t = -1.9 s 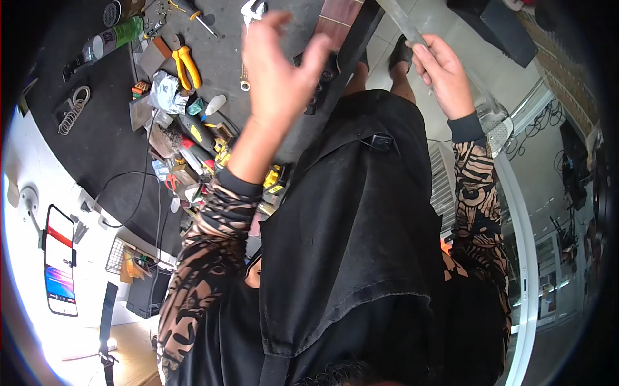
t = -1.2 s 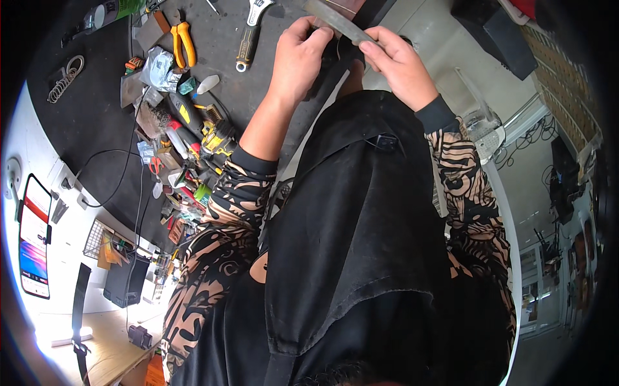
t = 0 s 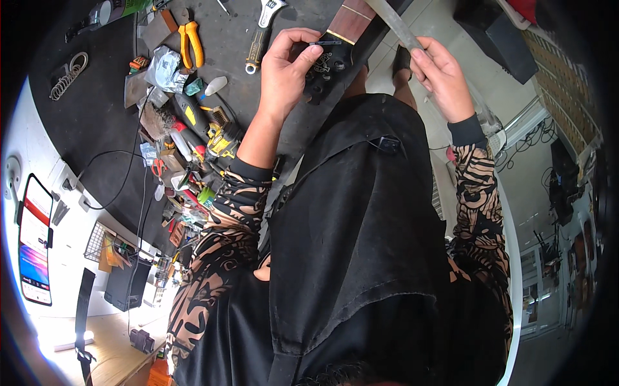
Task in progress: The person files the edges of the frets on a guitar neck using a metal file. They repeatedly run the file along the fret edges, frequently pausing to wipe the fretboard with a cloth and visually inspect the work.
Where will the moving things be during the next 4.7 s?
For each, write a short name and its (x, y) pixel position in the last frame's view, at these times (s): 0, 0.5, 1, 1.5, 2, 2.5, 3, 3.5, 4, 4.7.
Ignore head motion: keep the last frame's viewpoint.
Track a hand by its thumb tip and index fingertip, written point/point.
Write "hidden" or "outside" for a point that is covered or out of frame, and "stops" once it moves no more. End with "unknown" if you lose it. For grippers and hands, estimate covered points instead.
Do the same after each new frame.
flat metal file: (396, 24) (432, 83) (477, 92) hidden hidden hidden hidden hidden hidden hidden
guitar neck: (352, 19) (352, 19) (352, 19) (352, 19) outside outside outside outside outside outside
long screwdriver with yellow and black handle: hidden outside outside outside outside outside outside outside outside (237, 24)
small black guitar nut: (327, 42) outside hidden hidden hidden hidden hidden hidden hidden hidden
left hand: (321, 47)/(317, 39) outside unknown
right hand: (412, 49)/(403, 44) (444, 100)/(439, 105) (481, 103)/(479, 106) unknown

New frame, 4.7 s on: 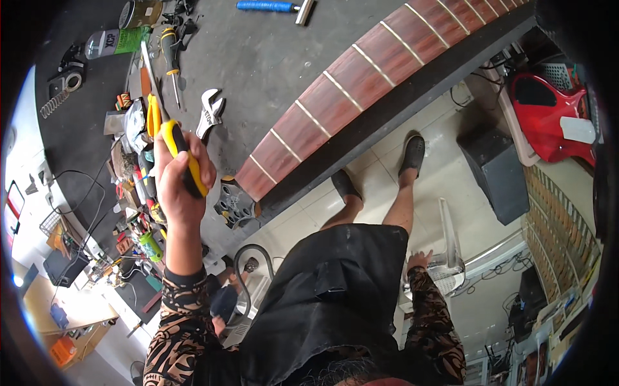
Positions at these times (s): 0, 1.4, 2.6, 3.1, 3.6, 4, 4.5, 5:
guitar neck: (360, 82) (360, 82) (283, 153) (301, 163) stops
long screwdriver with yellow and black handle: (171, 130) (275, 263) (353, 240) (294, 256) (181, 227) (192, 236) (193, 235) (198, 229)
left hand: (180, 155)/(182, 125) (281, 287)/(255, 259) (337, 276)/(321, 242) (280, 296)/(264, 259) (178, 253)/(161, 232) (186, 260)/(161, 246) (188, 258)/(163, 243) (188, 253)/(168, 233)
right hand: (409, 262)/(412, 259) (454, 154)/(432, 148) (284, 180)/(240, 163) (241, 217)/(210, 208) (200, 234)/(207, 225) (223, 216)/(229, 215) (219, 210)/(215, 214) (232, 201)/(236, 204)

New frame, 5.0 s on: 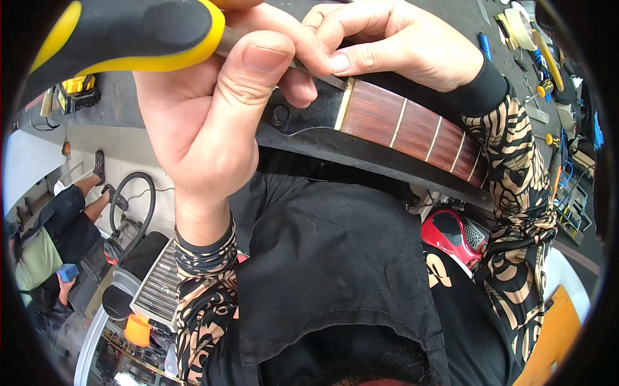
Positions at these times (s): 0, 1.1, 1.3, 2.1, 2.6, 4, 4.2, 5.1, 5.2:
guitar neck: (432, 138) (432, 138) (432, 138) (432, 138) (438, 110) (478, 152) (469, 147) (436, 118) (437, 118)
long screwdriver with yellow and black handle: (213, 34) (180, 46) (115, 70) (88, 137) (129, 128) outside stops
left hand: (245, 37)/outside (188, 45)/(225, 19) (118, 68)/(167, 15) (88, 160)/(98, 84) (131, 131)/(141, 81) (398, 128)/(424, 78) (363, 123)/(397, 73) (293, 72)/(292, 50) (294, 73)/(294, 50)
right hand: (334, 73)/(312, 76) (329, 78)/(304, 82) (332, 53)/(293, 55) (360, 64)/(342, 64) (405, 115)/(405, 69) (473, 180)/(494, 145) (471, 174)/(485, 144) (457, 142)/(464, 118) (457, 142)/(465, 118)

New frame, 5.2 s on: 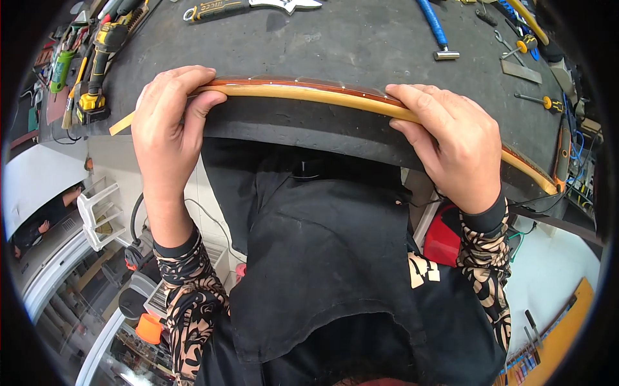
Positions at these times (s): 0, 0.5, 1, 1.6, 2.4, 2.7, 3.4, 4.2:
guitar neck: (348, 97) (344, 95) (342, 95) (344, 115) (378, 113) (404, 121) (446, 140) (452, 122)
left hand: (214, 91)/(206, 74) (224, 94)/(206, 81) (222, 96)/(201, 88) (215, 119)/(189, 110) (159, 112)/(169, 68) (168, 100)/(161, 65) (157, 101)/(143, 71) (139, 84)/(140, 57)
right hand: (401, 120)/(396, 90) (403, 124)/(392, 91) (400, 122)/(405, 97) (469, 162)/(475, 134) (446, 152)/(464, 113) (463, 168)/(482, 138) (529, 189)/(531, 180) (543, 190)/(543, 176)

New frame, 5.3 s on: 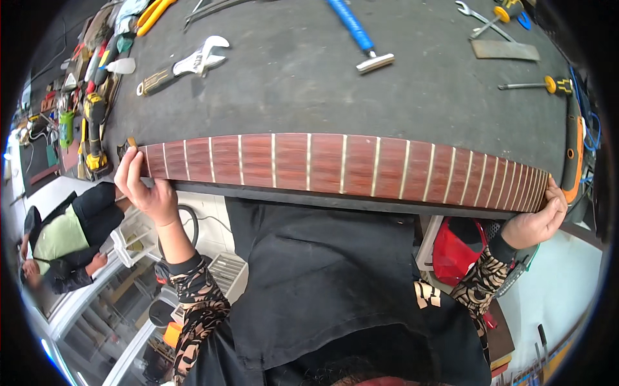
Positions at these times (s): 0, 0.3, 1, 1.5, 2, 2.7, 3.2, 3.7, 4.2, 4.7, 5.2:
guitar neck: (329, 164) (332, 164) (321, 152) (300, 129) (298, 114) (223, 106) (216, 103) (292, 57) (216, 106) (276, 76) (299, 82)
left hand: (149, 159)/(137, 149) (158, 159)/(137, 153) (168, 164)/(138, 165) (175, 160)/(144, 181) (173, 159)/(143, 175) (143, 131)/(124, 132) (138, 135)/(121, 136) (190, 137)/(159, 116) (147, 144)/(124, 131) (125, 189)/(104, 177) (185, 378)/outside
right hand: (559, 203)/(551, 186) (558, 196)/(549, 186) (562, 190)/(555, 179) (565, 186)/(559, 174) (568, 184)/(561, 172) (451, 142)/(469, 114) (456, 133)/(468, 97) (459, 132)/(469, 97) (454, 134)/(466, 103) (449, 143)/(458, 114) (448, 146)/(451, 116)

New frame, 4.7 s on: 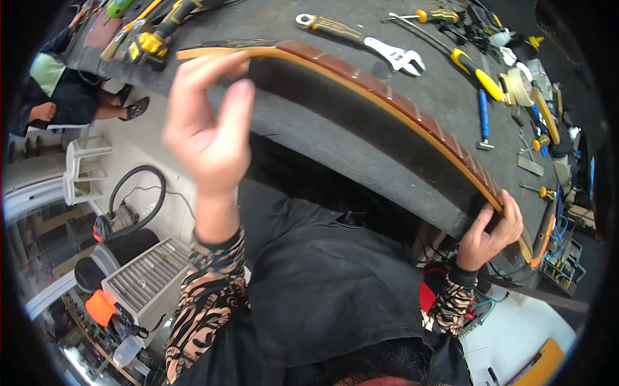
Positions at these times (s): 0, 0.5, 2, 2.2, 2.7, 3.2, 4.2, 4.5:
guitar neck: (397, 104) (418, 121) (447, 179) stops
left hand: (244, 90)/(237, 50) outside (409, 182)/(433, 139) (397, 172)/(415, 126) (393, 169)/(408, 121) stops
right hand: (492, 203)/(507, 188) (491, 205)/(505, 188) (452, 207)/(474, 176) (471, 218)/(490, 191) (470, 218)/(497, 197) (470, 217)/(498, 197) (470, 217)/(497, 198) (471, 217)/(492, 202)

